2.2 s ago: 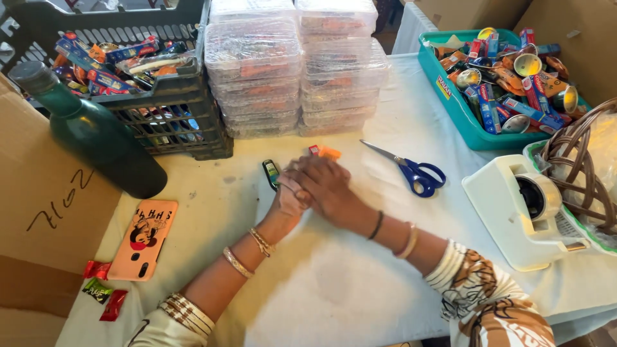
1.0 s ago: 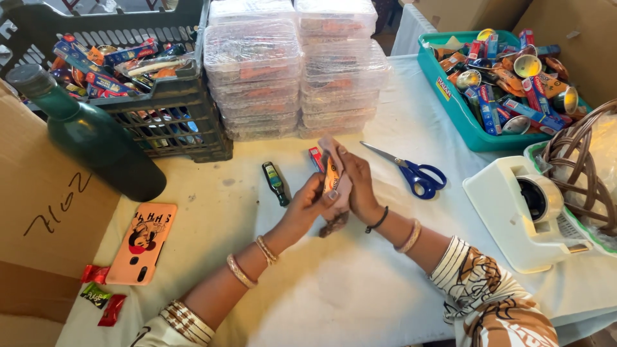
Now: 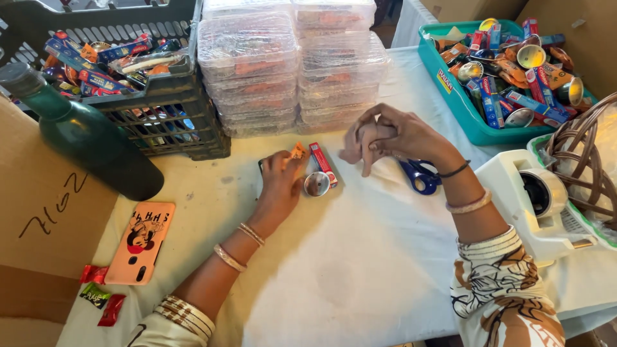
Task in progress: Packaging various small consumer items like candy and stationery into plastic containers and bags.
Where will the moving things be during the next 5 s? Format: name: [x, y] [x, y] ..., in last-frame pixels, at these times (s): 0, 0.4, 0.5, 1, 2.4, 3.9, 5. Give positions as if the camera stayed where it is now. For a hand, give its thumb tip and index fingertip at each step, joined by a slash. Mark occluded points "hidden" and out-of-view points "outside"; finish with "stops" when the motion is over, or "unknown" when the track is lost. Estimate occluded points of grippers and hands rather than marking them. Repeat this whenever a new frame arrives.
brown patterned cloth: [368, 145] [374, 155] [372, 155] [323, 205] hidden [347, 138] hidden
miniature dark green bottle: [263, 168] [263, 168] [263, 168] [263, 168] [263, 168] [274, 173] [295, 151]
round purple and silver capsule: [316, 183] [320, 192] [319, 191] hidden [314, 204] stops
left hand: [302, 182]/[298, 156] [325, 203]/[321, 184] [325, 197]/[321, 180] [302, 173]/[319, 174] [312, 183]/[309, 180] [271, 180]/[270, 173] [279, 153]/[299, 154]
right hand: [371, 149]/[360, 124] [377, 148]/[371, 130] [372, 147]/[368, 131] [311, 179]/[302, 162] [326, 157]/[323, 151] [353, 126]/[351, 124] [320, 197]/[306, 194]

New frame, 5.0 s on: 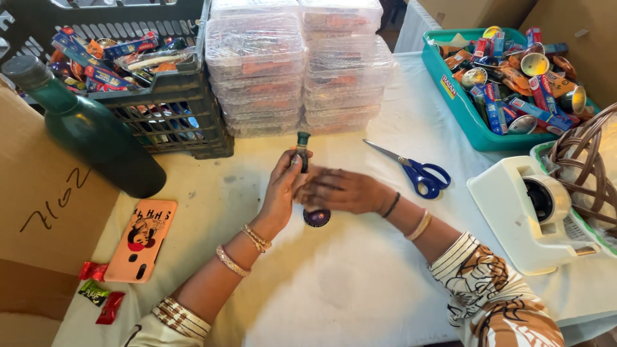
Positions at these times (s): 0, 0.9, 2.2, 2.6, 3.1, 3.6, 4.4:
brown patterned cloth: hidden [370, 165] [399, 174] stops
miniature dark green bottle: [302, 154] [284, 175] hidden [296, 171] stops
left hand: [285, 156]/[305, 157] [289, 169]/[270, 160] [304, 145]/[299, 144] [513, 150]/[515, 144] outside [594, 164]/[590, 143] [590, 124]/[580, 119]
right hand: [324, 200]/[310, 197] [382, 151]/[378, 148] outside [615, 187]/outside outside outside [615, 181]/outside

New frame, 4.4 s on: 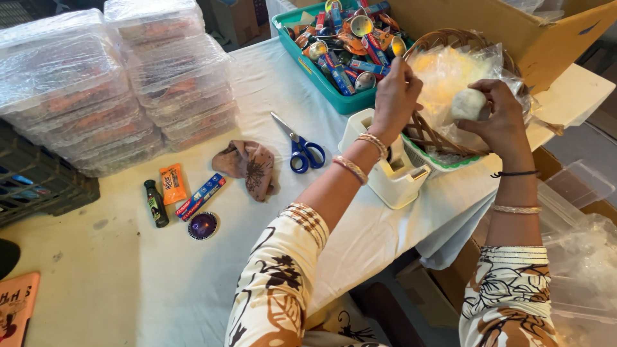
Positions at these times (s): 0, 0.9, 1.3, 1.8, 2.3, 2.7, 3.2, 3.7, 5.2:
round white stone: [469, 105] [456, 120] stops
small clear plastic bag: [424, 82] [279, 155] [237, 155] [244, 165] [239, 180] [239, 178] [242, 182] [238, 184] [264, 178]
left hand: [419, 80]/[410, 77] [275, 168]/[272, 147] [205, 169]/[202, 170] [225, 180]/[213, 173] [220, 168]/[218, 168] [210, 165]/[208, 161] [214, 165]/[211, 171] [196, 162]/[200, 168] [235, 199]/[229, 181]
right hand: [456, 122]/[476, 89] [289, 157]/[288, 115] [258, 122]/[254, 131] [255, 146]/[258, 134] [248, 155]/[255, 153] [253, 150]/[261, 149] [259, 142]/[261, 150] [260, 143]/[264, 155] [261, 135]/[271, 143]

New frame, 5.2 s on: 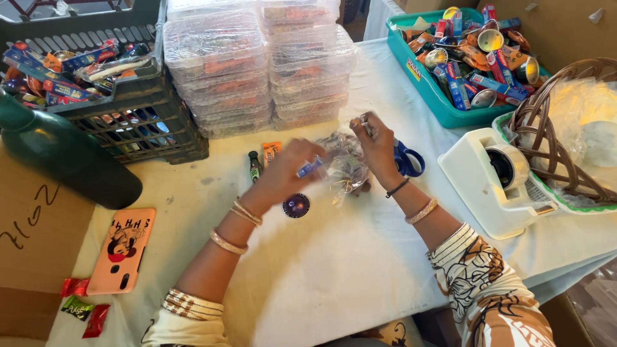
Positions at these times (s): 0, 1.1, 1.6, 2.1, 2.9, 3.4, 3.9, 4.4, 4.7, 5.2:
brown patterned cloth: [351, 168] [351, 168] [351, 168] [351, 168] [351, 168] [351, 168] [351, 168] [368, 106] [396, 114] [396, 114]
small clear plastic bag: [343, 164] [329, 157] [329, 153] [329, 159] [303, 166] [294, 160] [283, 152] [285, 146] [282, 141] [287, 160]
left hand: [324, 176]/[323, 157] outside unknown
right hand: [352, 121]/[358, 131] [345, 122]/[352, 130] [344, 119]/[350, 125] [335, 120]/[337, 127] [317, 143]/[321, 136] [325, 135]/[324, 131] [349, 120]/[350, 120] [371, 129]/[368, 113] [322, 141]/[314, 134] [318, 152]/[312, 149]

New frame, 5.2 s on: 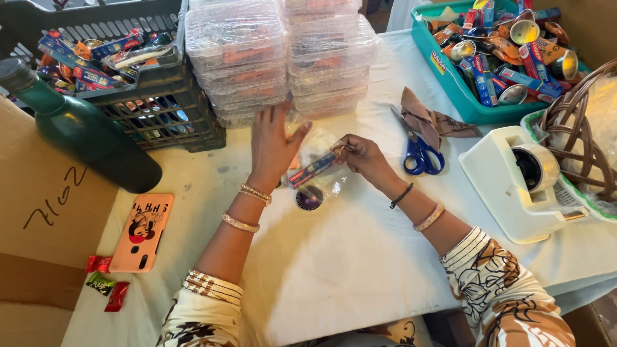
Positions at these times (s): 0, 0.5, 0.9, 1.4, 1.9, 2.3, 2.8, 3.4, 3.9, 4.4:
orange sachet: [291, 151] [291, 151] [291, 151] [276, 136] [334, 124] [348, 122] stops
small red and blue toothpaste box: [312, 170] [312, 170] [321, 153] [392, 135] stops
miniature dark green bottle: [272, 162] [272, 162] [272, 162] [275, 164] [328, 145] [329, 145] [335, 150] [335, 150] [338, 142] [346, 139]
round purple and silver capsule: [308, 198] [308, 198] [308, 198] [308, 198] [358, 192] [369, 188] stops
small clear plastic bag: [314, 162] [304, 150] [290, 148] [247, 130] [282, 150] [289, 154] [293, 162] stops
left hand: [302, 120]/[286, 104] [271, 110]/[267, 111] [263, 112]/[262, 118] [238, 104]/[241, 111] [259, 121]/[257, 124] [272, 127]/[265, 128] [282, 147]/[291, 139] [316, 161]/[322, 140] [313, 160]/[319, 149] [311, 159]/[316, 153]
right hand: [341, 152]/[335, 149] [352, 138]/[346, 140] [339, 161]/[339, 149] [269, 192]/[265, 162] [314, 170]/[320, 146] [321, 157]/[325, 149] [364, 130]/[366, 125] [337, 152]/[341, 131] [343, 158]/[345, 147] [338, 146]/[355, 112]

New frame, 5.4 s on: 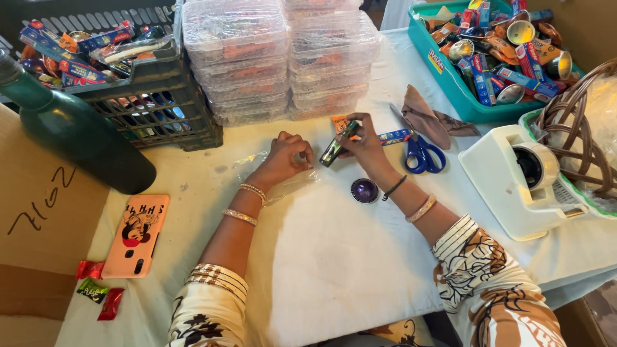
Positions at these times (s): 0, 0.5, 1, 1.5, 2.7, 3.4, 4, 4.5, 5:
small red and blue toothpaste box: [390, 137] [390, 137] [390, 137] [390, 137] [390, 137] [390, 137] [390, 137] [390, 137] [378, 129]
miniature dark green bottle: [338, 144] [341, 141] [336, 141] [333, 145] [300, 172] [294, 178] [286, 183] stops
left hand: [308, 173]/[309, 161] [301, 173]/[306, 159] [313, 162]/[308, 152] [317, 165]/[310, 153] [280, 146]/[269, 148] [282, 141]/[277, 140] [282, 138]/[275, 138] [280, 135]/[273, 135] [285, 136]/[277, 132]
right hand: [337, 138]/[348, 119] [342, 134]/[352, 116] [343, 133]/[352, 117] [337, 138]/[343, 122] [320, 163]/[321, 153] [315, 174]/[313, 160] [315, 168]/[318, 166] [364, 137]/[372, 119] [387, 140]/[385, 126]

